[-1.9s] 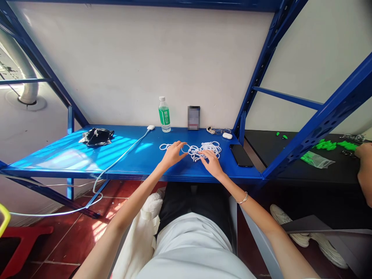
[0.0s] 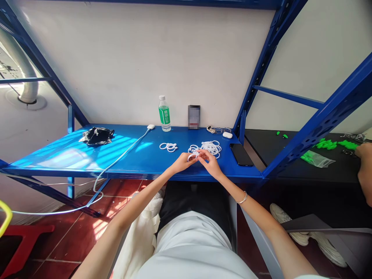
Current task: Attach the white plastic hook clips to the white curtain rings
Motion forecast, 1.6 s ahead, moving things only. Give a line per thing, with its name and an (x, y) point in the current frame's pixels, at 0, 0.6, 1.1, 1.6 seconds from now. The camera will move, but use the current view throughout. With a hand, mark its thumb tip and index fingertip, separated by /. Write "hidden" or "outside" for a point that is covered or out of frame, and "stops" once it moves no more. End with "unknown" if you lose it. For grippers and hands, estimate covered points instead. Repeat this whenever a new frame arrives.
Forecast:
left hand: (200, 159)/(196, 163) (200, 161)/(200, 150) stops

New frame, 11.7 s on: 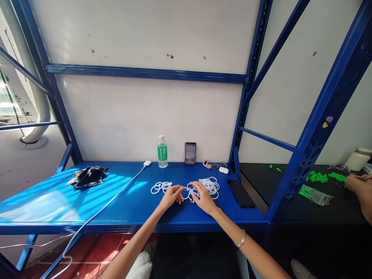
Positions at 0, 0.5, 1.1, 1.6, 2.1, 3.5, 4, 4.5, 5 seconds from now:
white curtain ring: (185, 193) (189, 193) (189, 196) (189, 196) (189, 197) (169, 184) stops
left hand: (185, 186)/(187, 191) (192, 198)/(192, 188) (193, 201)/(192, 190) (193, 202)/(193, 191) (194, 202)/(192, 192) (186, 193)/(188, 186) (194, 202)/(195, 190) (194, 203)/(194, 191) (194, 203)/(195, 193)
right hand: (193, 191)/(188, 182) (195, 194)/(191, 192) (195, 194)/(192, 195) (196, 195)/(195, 198) (196, 194)/(195, 200) (194, 197)/(188, 195) (195, 195)/(191, 193) stops

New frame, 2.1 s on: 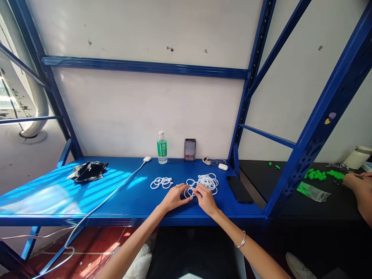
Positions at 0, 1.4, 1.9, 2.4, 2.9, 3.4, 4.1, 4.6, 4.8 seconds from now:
white curtain ring: (188, 192) (169, 179) stops
left hand: (193, 197)/(192, 188) (185, 189)/(187, 182) (193, 198)/(194, 186) stops
right hand: (195, 190)/(194, 195) (193, 192)/(188, 190) (194, 191)/(191, 188) (193, 192)/(191, 188) (194, 191)/(191, 191) stops

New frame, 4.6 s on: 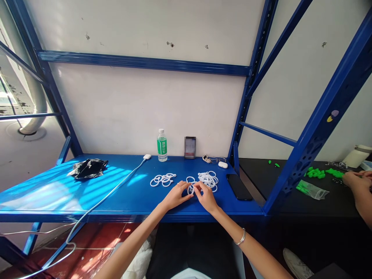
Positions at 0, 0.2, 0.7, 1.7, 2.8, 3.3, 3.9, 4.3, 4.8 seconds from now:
white curtain ring: (191, 189) (191, 189) (188, 186) (172, 179) hidden hidden hidden hidden hidden
left hand: (193, 194)/(194, 185) (193, 194)/(194, 185) (190, 191)/(191, 181) (174, 179)/(174, 173) (188, 184)/(189, 185) (192, 192)/(192, 183) stops

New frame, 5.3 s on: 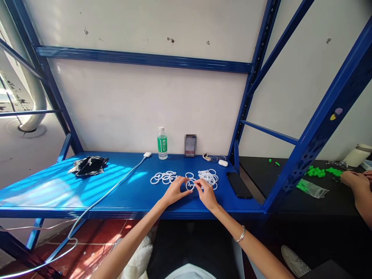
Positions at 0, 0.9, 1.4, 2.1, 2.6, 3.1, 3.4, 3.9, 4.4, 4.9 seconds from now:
white curtain ring: (190, 184) (191, 185) (186, 181) (173, 177) hidden hidden hidden hidden hidden hidden
white curtain ring: hidden hidden hidden (191, 188) (193, 183) (192, 185) (191, 187) (191, 186) (172, 178) hidden
left hand: (193, 190)/(191, 181) (193, 191)/(191, 182) (188, 184)/(187, 178) (174, 177)/(172, 171) (193, 192)/(195, 178) (193, 189)/(193, 179) (194, 191)/(193, 182) (194, 190)/(192, 183) (171, 177)/(171, 169) (186, 188)/(192, 178)

